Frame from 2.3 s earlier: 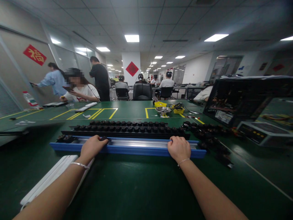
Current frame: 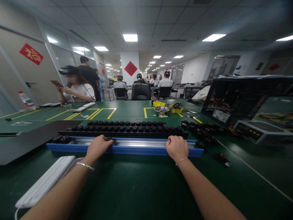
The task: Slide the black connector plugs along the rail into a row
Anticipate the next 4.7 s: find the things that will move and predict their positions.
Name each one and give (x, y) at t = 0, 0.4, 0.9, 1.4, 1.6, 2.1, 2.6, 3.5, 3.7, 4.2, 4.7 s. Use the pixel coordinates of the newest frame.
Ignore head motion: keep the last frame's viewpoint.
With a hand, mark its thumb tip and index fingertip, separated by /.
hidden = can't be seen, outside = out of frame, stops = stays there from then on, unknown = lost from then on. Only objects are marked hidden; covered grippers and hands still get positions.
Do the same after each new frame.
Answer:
black connector plug: (109, 139) (110, 139) (111, 140) (113, 140) (113, 140) (114, 140) stops
left hand: (112, 140)/(107, 142) (113, 140)/(108, 142) (115, 140)/(109, 142) (116, 140)/(110, 143) (116, 140)/(110, 143) (116, 140)/(111, 143) stops

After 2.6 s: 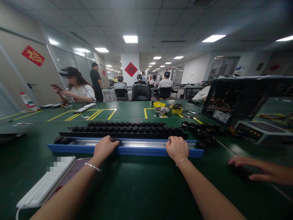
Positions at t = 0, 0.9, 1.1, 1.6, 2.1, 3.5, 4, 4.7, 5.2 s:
black connector plug: (115, 141) (115, 141) (115, 141) (116, 141) (116, 140) (124, 140) (126, 140) (130, 141) (132, 140)
left hand: (118, 141)/(113, 143) (118, 141)/(113, 143) (118, 141)/(113, 143) (118, 141)/(113, 143) (118, 141)/(113, 143) (127, 141)/(121, 142) (128, 141)/(123, 142) (132, 141)/(128, 142) (134, 141)/(129, 142)

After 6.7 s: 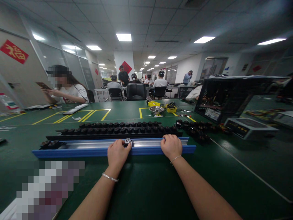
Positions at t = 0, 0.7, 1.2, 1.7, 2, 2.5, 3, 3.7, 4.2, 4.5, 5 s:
black connector plug: (128, 142) (130, 141) (131, 141) (132, 141) (133, 141) (136, 142) (136, 142) (138, 142) (139, 142) (141, 142) (142, 142)
left hand: (129, 143)/(125, 145) (131, 143)/(127, 144) (132, 143)/(128, 145) (133, 144)/(129, 145) (134, 144)/(131, 144) (135, 144)/(134, 143) (135, 144)/(134, 143) (135, 145)/(136, 144) (137, 146)/(137, 144) (139, 147)/(138, 144) (140, 149)/(139, 144)

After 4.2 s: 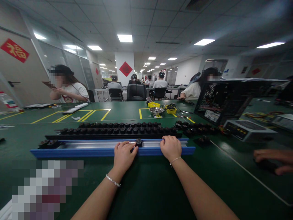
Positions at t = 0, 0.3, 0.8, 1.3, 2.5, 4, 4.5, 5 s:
black connector plug: (139, 142) (140, 143) (141, 143) (143, 142) (146, 143) (151, 142) (154, 142) (157, 142)
right hand: (164, 140)/(162, 140) (164, 140)/(162, 140) (163, 140)/(161, 138) (146, 143)/(147, 137) (145, 144)/(146, 139) (151, 143)/(151, 138) (153, 143)/(154, 137) (156, 143)/(156, 137)

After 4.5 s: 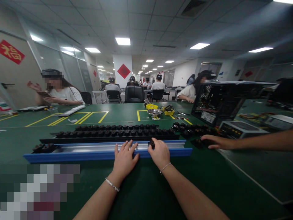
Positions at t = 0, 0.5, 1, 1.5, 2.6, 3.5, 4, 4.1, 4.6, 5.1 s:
black connector plug: (152, 144) (155, 143) (158, 143) (160, 142) (166, 142) (171, 142) hidden hidden hidden hidden
right hand: (151, 145)/(152, 139) (154, 145)/(154, 138) (157, 145)/(157, 139) (159, 144)/(159, 139) (166, 143)/(165, 139) (171, 142)/(170, 139) (172, 142)/(171, 139) (172, 142)/(171, 139) (177, 142)/(177, 138) (178, 141)/(178, 138)

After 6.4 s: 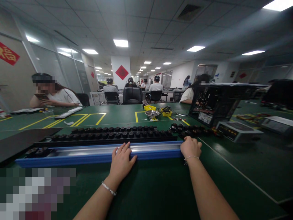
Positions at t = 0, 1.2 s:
left hand: (135, 156)/(132, 155) (134, 154)/(133, 149)
right hand: (188, 142)/(185, 139) (176, 138)/(173, 133)

